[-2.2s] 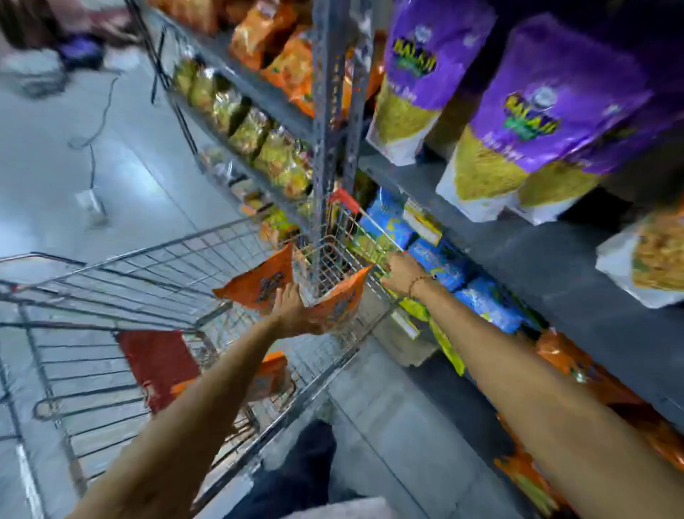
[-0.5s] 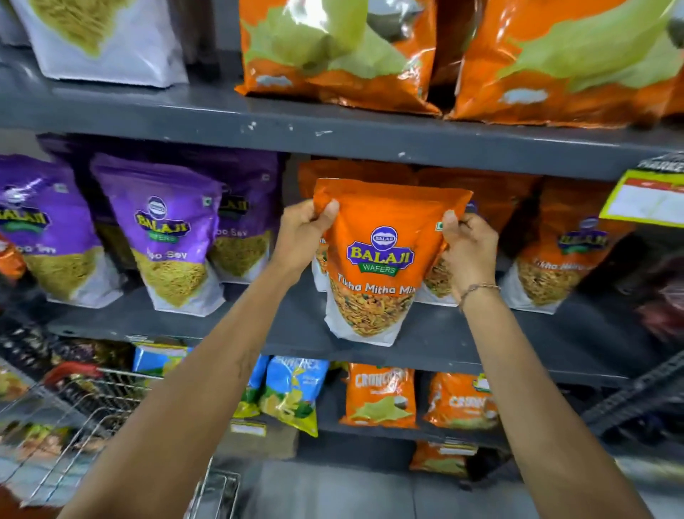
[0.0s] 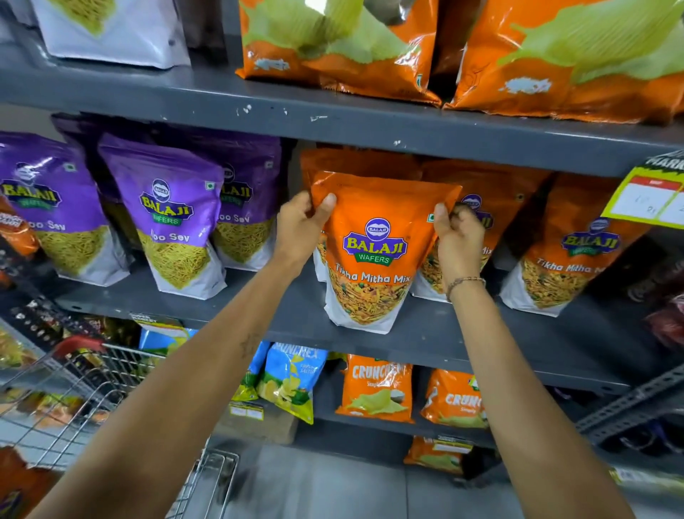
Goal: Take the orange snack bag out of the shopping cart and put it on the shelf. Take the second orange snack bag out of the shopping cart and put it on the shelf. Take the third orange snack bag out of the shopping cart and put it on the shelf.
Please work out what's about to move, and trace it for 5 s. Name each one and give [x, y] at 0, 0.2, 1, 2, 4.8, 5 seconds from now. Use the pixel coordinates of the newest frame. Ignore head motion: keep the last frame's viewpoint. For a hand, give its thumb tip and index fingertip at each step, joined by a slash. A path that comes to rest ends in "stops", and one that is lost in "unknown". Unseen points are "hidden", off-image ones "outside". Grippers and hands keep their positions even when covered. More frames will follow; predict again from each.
orange Balaji snack bag: [19, 488] [19, 488] [19, 488] [131, 336] hidden hidden
left hand: [333, 196]/[326, 207] [309, 210]/[293, 206] outside [25, 300]/[10, 303] outside outside
right hand: [437, 205]/[432, 209] [432, 217]/[447, 211] [59, 429]/[52, 424] [158, 288]/[150, 283] outside outside

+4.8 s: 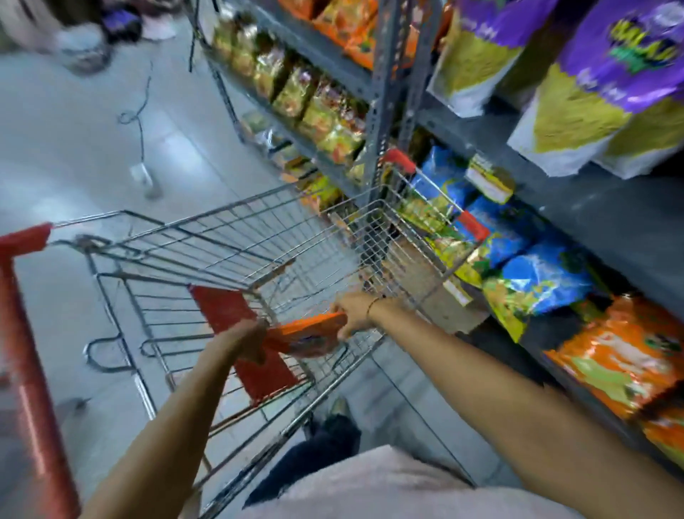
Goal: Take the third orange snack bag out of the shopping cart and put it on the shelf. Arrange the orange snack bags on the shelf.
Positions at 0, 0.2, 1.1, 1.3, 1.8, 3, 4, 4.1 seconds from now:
orange Balaji snack bag: [307, 334] [305, 332] outside outside outside outside stops
left hand: [267, 346]/[250, 329] [263, 333]/[260, 331] outside outside unknown
right hand: [338, 336]/[336, 312] [338, 313]/[339, 314] outside outside unknown

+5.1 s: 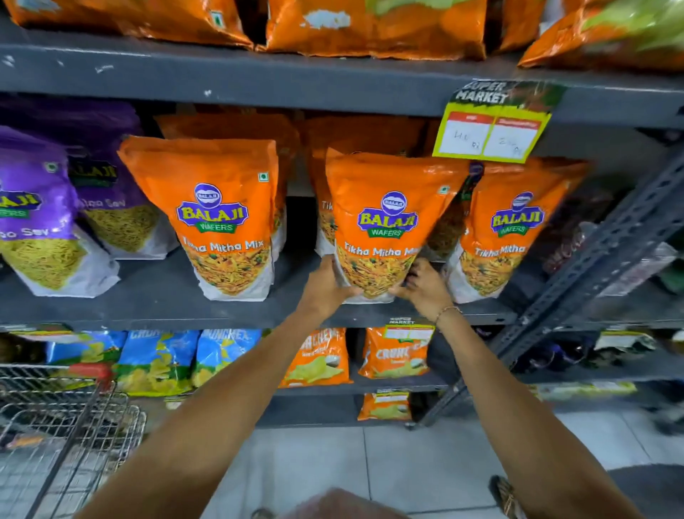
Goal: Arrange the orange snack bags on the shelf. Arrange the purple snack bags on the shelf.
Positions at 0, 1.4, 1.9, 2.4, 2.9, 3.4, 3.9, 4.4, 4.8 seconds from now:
orange Balaji snack bag: [387, 223] [358, 227] stops
orange Balaji snack bag: [510, 228] [508, 223] [489, 224] [491, 224] [486, 229] hidden hidden hidden hidden
purple Balaji Aloo Sev bag: [32, 214] [32, 214] [32, 214] [32, 214] [32, 214] [32, 214] [56, 217] [100, 212] [98, 210]
left hand: [364, 288]/[339, 264] [486, 289]/[457, 262] [454, 282]/[428, 265] [448, 289]/[421, 269] [232, 296]/[229, 302] [43, 272]/[6, 260] [60, 300]/[40, 263] [86, 293]/[69, 263] [79, 294]/[68, 262]
right hand: [391, 295]/[404, 271] [491, 287]/[513, 261] [468, 286]/[485, 268] [492, 287]/[501, 281] [264, 295]/[266, 308] [81, 285]/[118, 259] [77, 289]/[104, 263] [116, 282]/[135, 263] [112, 280]/[142, 258]

